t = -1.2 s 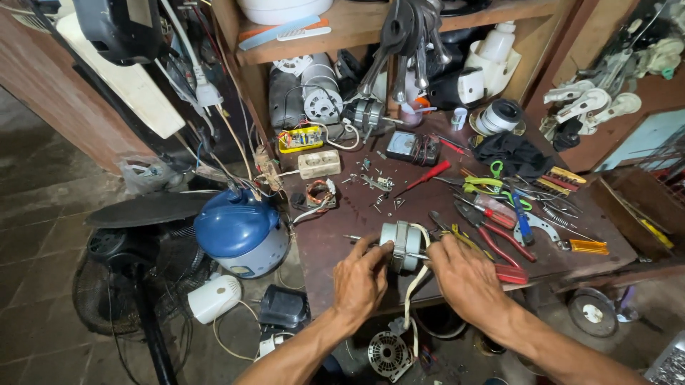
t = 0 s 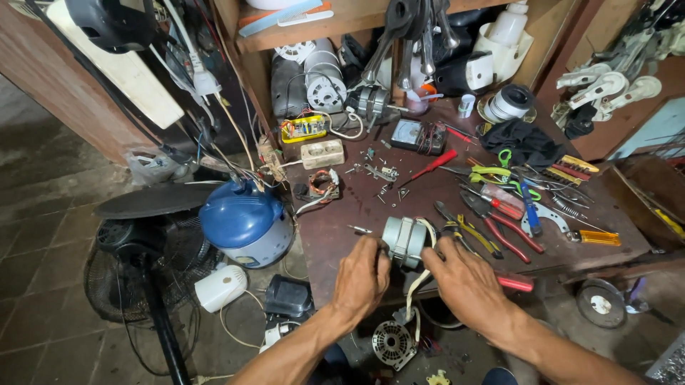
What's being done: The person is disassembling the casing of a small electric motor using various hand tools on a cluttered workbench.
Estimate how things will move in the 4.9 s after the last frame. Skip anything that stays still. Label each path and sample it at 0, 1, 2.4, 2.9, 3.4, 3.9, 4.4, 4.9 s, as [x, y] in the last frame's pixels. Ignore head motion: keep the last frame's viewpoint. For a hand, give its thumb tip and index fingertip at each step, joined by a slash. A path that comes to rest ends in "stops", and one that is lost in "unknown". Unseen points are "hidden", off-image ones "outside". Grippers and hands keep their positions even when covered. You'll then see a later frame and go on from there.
small grey electric motor: [400, 240] [404, 245] [402, 245] [413, 287] [404, 279] [401, 271] stops
round grey motor end cover: [415, 243] [420, 248] [419, 249] [429, 289] [410, 267] [417, 263] stops
screwdriver with thick red handle: [511, 281] hidden [490, 226] stops
left hand: [381, 255]/[381, 252] [378, 226]/[381, 220] [422, 251]/[394, 227] [398, 290]/[423, 266] [379, 265]/[422, 258] [375, 250]/[410, 248] [371, 251]/[403, 249] [370, 253]/[401, 250]
right hand: [443, 267]/[432, 257] [435, 213]/[432, 203] [442, 271]/[432, 226] [474, 272]/[440, 218] [431, 224]/[431, 215] [409, 287]/[433, 220] [412, 277]/[430, 231] [420, 277]/[411, 226]

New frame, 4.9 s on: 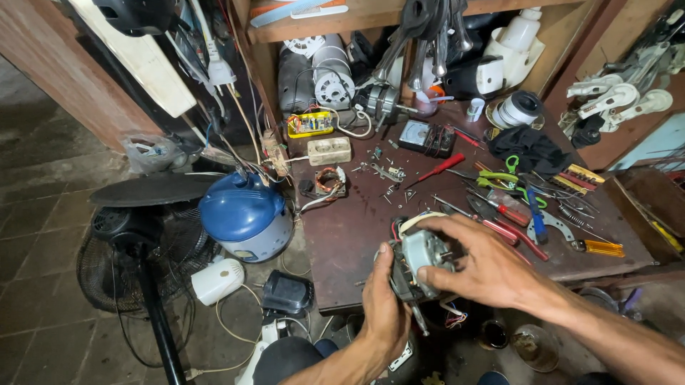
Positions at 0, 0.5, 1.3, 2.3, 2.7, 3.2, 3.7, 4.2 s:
small grey electric motor: [405, 272] [401, 265] [399, 264] [401, 263] [392, 261] [386, 259] [380, 257] [380, 256]
round grey motor end cover: [427, 260] [452, 245] [443, 203] stops
left hand: [378, 252]/[409, 250] [370, 246]/[401, 245] [366, 243]/[407, 242] [363, 236]/[413, 243] [355, 235]/[400, 239] [345, 237]/[396, 232] [339, 233]/[397, 224] [337, 233]/[398, 226]
right hand: [428, 278]/[420, 227] [454, 256]/[443, 212] [463, 179]/[457, 195] [437, 258]/[423, 245] [429, 292]/[418, 261] [431, 288]/[419, 277] [442, 310]/[428, 300] [442, 282]/[425, 271]

